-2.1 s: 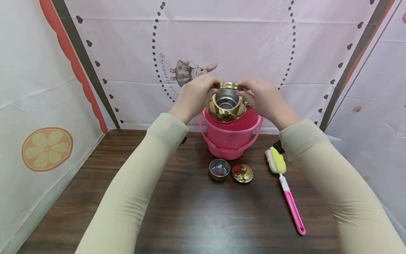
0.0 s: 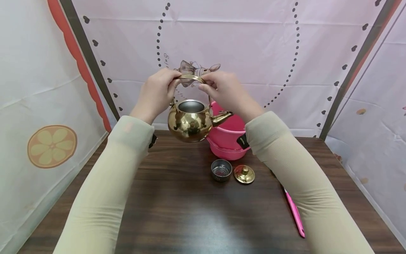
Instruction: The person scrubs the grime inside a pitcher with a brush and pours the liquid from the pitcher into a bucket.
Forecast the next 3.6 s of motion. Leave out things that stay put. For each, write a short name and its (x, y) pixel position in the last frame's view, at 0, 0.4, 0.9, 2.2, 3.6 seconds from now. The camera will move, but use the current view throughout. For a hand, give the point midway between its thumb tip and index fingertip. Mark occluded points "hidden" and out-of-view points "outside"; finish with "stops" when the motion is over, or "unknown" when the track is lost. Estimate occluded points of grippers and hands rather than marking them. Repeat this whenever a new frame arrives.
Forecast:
gold metal teapot: (190, 121) (182, 126) (178, 133) (176, 152) (177, 153)
left hand: (173, 79) (165, 87) (161, 96) (158, 125) (161, 130)
right hand: (191, 88) (182, 97) (178, 105) (172, 130) (174, 134)

